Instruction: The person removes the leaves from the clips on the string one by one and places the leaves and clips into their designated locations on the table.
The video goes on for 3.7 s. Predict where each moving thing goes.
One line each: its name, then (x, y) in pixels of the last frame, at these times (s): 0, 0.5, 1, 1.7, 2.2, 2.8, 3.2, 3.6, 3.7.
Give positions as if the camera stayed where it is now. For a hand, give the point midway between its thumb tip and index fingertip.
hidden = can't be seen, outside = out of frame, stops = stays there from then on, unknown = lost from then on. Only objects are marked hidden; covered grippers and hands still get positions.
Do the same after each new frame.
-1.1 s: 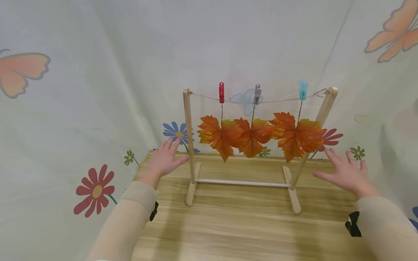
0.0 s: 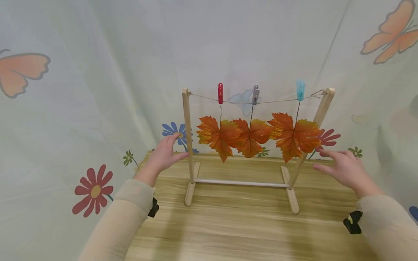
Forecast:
left hand: (181, 144) (188, 141) (191, 135) (196, 127) (201, 121) (209, 110) (210, 106) (210, 102) (210, 101)
right hand: (308, 158) (302, 155) (296, 152) (285, 146) (275, 140) (263, 133) (260, 130) (254, 128) (252, 128)

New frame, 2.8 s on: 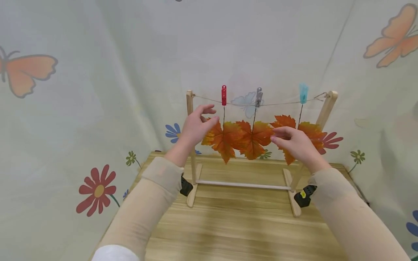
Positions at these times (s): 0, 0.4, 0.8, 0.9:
left hand: (213, 112) (213, 108) (214, 103) (214, 103)
right hand: (266, 135) (263, 132) (257, 130) (255, 130)

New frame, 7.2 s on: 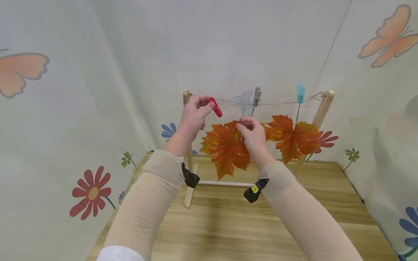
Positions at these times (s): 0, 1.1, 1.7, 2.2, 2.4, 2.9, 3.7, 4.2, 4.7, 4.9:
red clothespin: (216, 107) (215, 124) (213, 133) (212, 142) (211, 148) (208, 157) (206, 166) (204, 173) (206, 176) (206, 180)
orange maple leaf: (226, 147) (235, 156) (234, 167) (237, 176) (239, 178) (242, 182) (249, 189) (252, 193) (255, 196) (256, 197)
left hand: (210, 102) (208, 118) (207, 127) (206, 136) (205, 140) (201, 150) (200, 161) (200, 165) (200, 170) (200, 174)
right hand: (233, 123) (247, 134) (248, 144) (252, 154) (253, 156) (256, 160) (263, 168) (265, 171) (269, 175) (270, 176)

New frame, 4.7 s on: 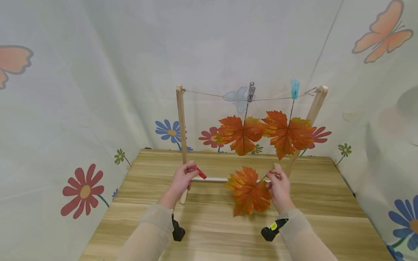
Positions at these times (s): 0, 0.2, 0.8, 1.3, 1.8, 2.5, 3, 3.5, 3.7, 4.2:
red clothespin: (201, 173) (201, 177) (199, 182) (197, 188) (196, 194) (197, 197) (196, 199) (197, 200) stops
orange maple leaf: (249, 191) (250, 193) (251, 198) (250, 201) (249, 204) (249, 207) (249, 210) (250, 213) stops
left hand: (194, 166) (194, 170) (193, 178) (191, 185) (191, 190) (191, 194) (190, 196) (191, 198) stops
right hand: (263, 171) (264, 172) (267, 179) (267, 183) (267, 186) (267, 188) (268, 194) (270, 197) stops

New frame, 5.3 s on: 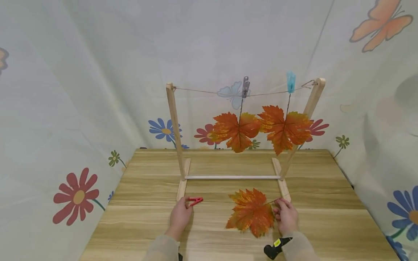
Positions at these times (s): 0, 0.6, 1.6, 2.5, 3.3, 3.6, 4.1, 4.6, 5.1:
left hand: (187, 200) (187, 200) (188, 191) (189, 174) (193, 162) (192, 159) (192, 150) (191, 144) (191, 136)
right hand: (273, 197) (272, 197) (277, 193) (277, 182) (276, 171) (275, 166) (275, 161) (274, 155) (273, 150)

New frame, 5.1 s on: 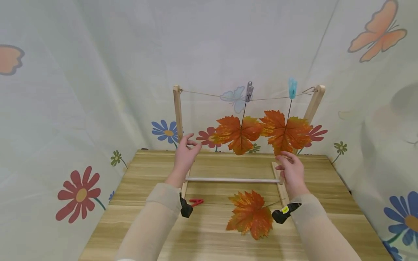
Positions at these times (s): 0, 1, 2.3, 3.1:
left hand: (194, 138) (197, 123) (205, 108) (222, 98)
right hand: (273, 153) (265, 141) (255, 125) (249, 118)

